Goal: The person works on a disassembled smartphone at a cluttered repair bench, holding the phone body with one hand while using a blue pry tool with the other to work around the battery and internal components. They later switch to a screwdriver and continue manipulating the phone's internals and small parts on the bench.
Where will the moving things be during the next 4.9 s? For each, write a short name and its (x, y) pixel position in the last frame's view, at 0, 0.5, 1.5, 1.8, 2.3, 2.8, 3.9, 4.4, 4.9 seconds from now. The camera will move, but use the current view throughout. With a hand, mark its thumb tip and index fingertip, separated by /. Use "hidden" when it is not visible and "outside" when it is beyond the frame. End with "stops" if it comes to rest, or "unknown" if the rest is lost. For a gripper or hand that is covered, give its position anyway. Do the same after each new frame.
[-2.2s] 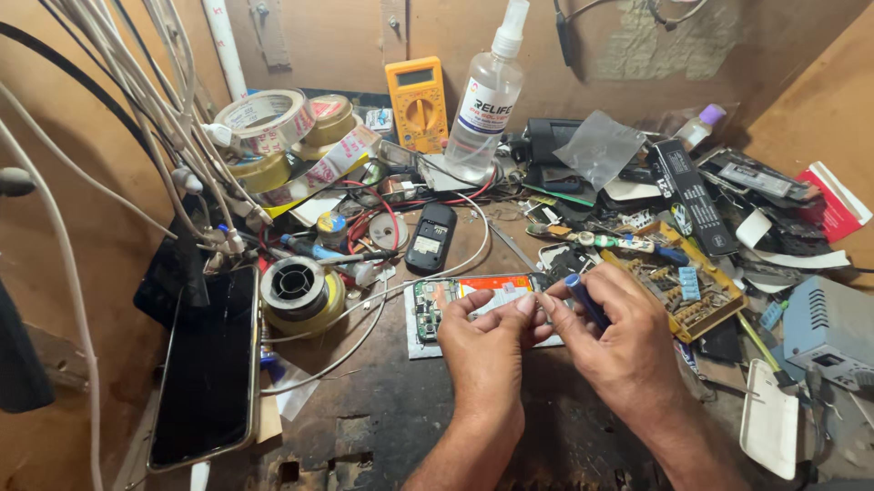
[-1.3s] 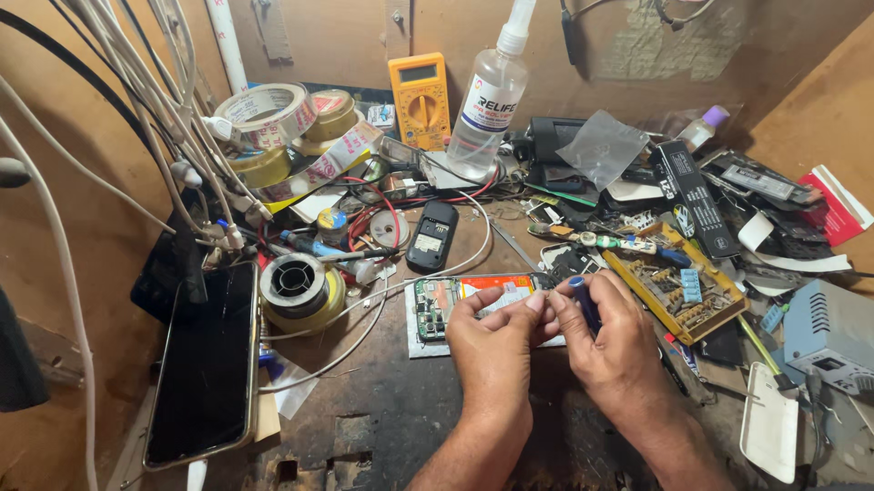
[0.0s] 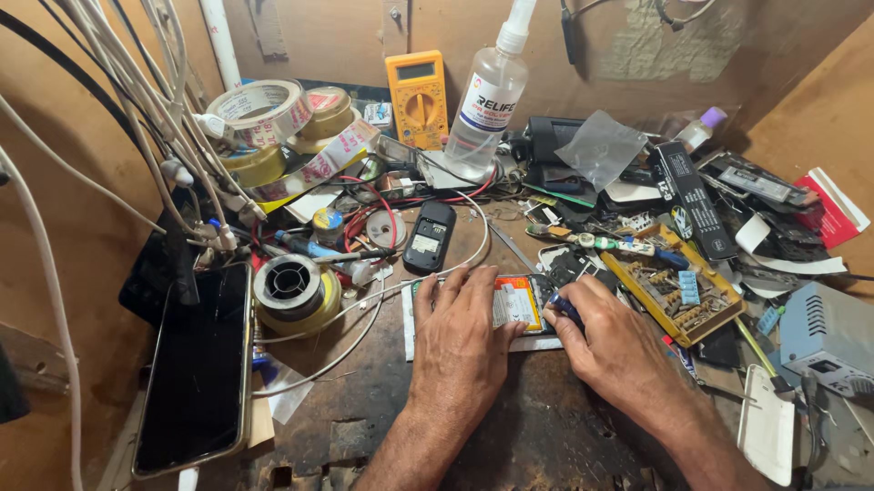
blue precision screwdriver: (564, 307) (549, 305) (611, 289) (610, 300) (609, 307) (606, 306) (577, 291) (580, 286) (584, 291)
right hand: (551, 318)/(565, 309) (558, 328)/(561, 305) (607, 290)/(612, 276) (615, 295)/(639, 271) (609, 306)/(632, 280) (605, 302)/(628, 278) (560, 287)/(582, 271) (559, 286)/(584, 267) (562, 295)/(591, 276)

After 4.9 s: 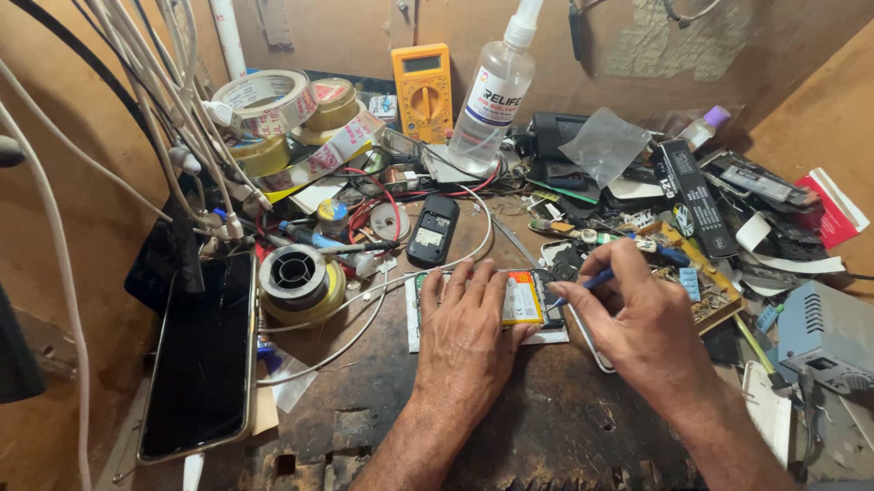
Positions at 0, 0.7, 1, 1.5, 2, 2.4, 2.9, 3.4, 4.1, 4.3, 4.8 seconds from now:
blue precision screwdriver: (586, 286) (584, 281) (584, 277) (575, 281) (580, 281) (584, 282) (704, 279) (641, 337) (600, 302) (573, 291) (567, 295)
right hand: (564, 290)/(592, 272) (560, 289)/(583, 262) (562, 291)/(581, 262) (558, 285)/(576, 270) (560, 286)/(580, 272) (556, 284)/(587, 272) (676, 281)/(671, 286) (611, 344)/(634, 336) (582, 305)/(589, 301) (555, 291)/(564, 286) (549, 298)/(559, 292)

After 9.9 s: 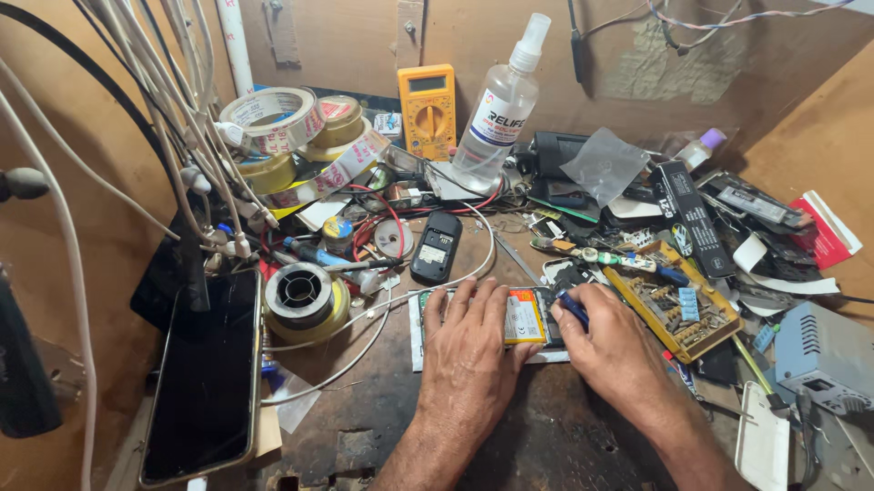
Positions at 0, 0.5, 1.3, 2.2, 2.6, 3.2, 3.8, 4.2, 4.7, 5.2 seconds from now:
blue precision screwdriver: (574, 310) (560, 304) (545, 302) (592, 294) (601, 316) (562, 321) (564, 325) stops
left hand: (531, 351)/(502, 286) (530, 350)/(503, 286) (532, 348)/(503, 286) (529, 347)/(501, 286) (526, 308)/(527, 296) (520, 313)/(512, 302) (520, 304)/(496, 301) (527, 307)/(502, 306) stops
right hand: (557, 311)/(572, 304) (555, 315)/(567, 306) (563, 313)/(567, 305) (574, 295)/(586, 289) (576, 317)/(580, 319) (542, 321)/(557, 312) (539, 320)/(556, 319) (547, 322)/(563, 316) stops

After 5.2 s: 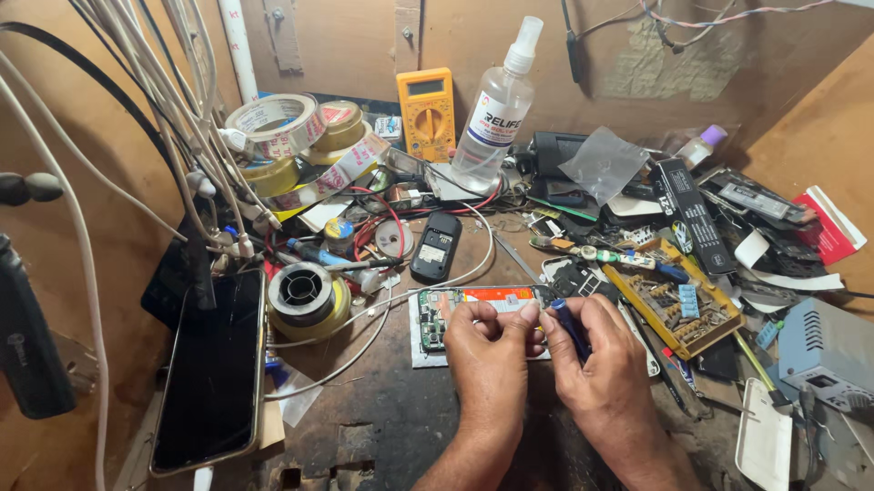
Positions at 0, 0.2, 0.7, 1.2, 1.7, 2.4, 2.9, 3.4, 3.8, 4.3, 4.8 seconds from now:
blue precision screwdriver: (569, 325) (572, 326) (566, 324) (611, 336) (593, 327) (577, 314) (582, 310) (584, 312) (583, 313) (644, 282) (634, 311)
left hand: (528, 305)/(506, 310) (526, 303)/(502, 309) (527, 303)/(501, 312) (535, 342)/(511, 283) (520, 347)/(502, 289) (520, 352)/(500, 291) (520, 350)/(502, 290) (520, 350)/(501, 292) (520, 349)/(501, 290) (518, 352)/(508, 292) (522, 347)/(530, 303)
right hand: (546, 319)/(563, 316) (549, 319)/(565, 313) (544, 320)/(561, 314) (589, 334)/(600, 330) (575, 330)/(587, 322) (565, 320)/(575, 311) (566, 316)/(578, 310) (562, 314)/(582, 313) (560, 314)/(579, 316) (627, 288)/(632, 293) (643, 302)/(665, 287)

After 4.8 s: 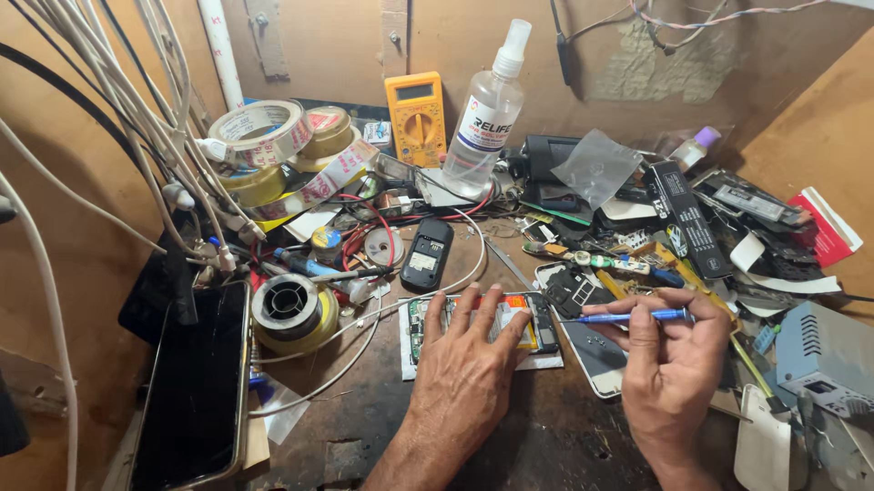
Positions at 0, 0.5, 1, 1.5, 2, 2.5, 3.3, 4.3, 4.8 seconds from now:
blue precision screwdriver: (630, 316) (618, 322) (615, 322) (619, 321) (623, 321) (626, 321) (643, 330) (634, 327) (634, 330)
left hand: (517, 354)/(524, 309) (517, 356)/(525, 311) (518, 358)/(524, 310) (519, 357)/(523, 310) (519, 356)/(523, 310) (539, 348)/(529, 311) (530, 343)/(554, 306) (505, 296)/(495, 276) (493, 292)/(495, 279)
right hand: (639, 307)/(660, 291) (629, 318)/(650, 300) (625, 316)/(646, 298) (627, 314)/(650, 297) (632, 313)/(658, 296) (642, 313)/(664, 296) (658, 320)/(685, 302) (647, 317)/(673, 300) (647, 319)/(674, 299)

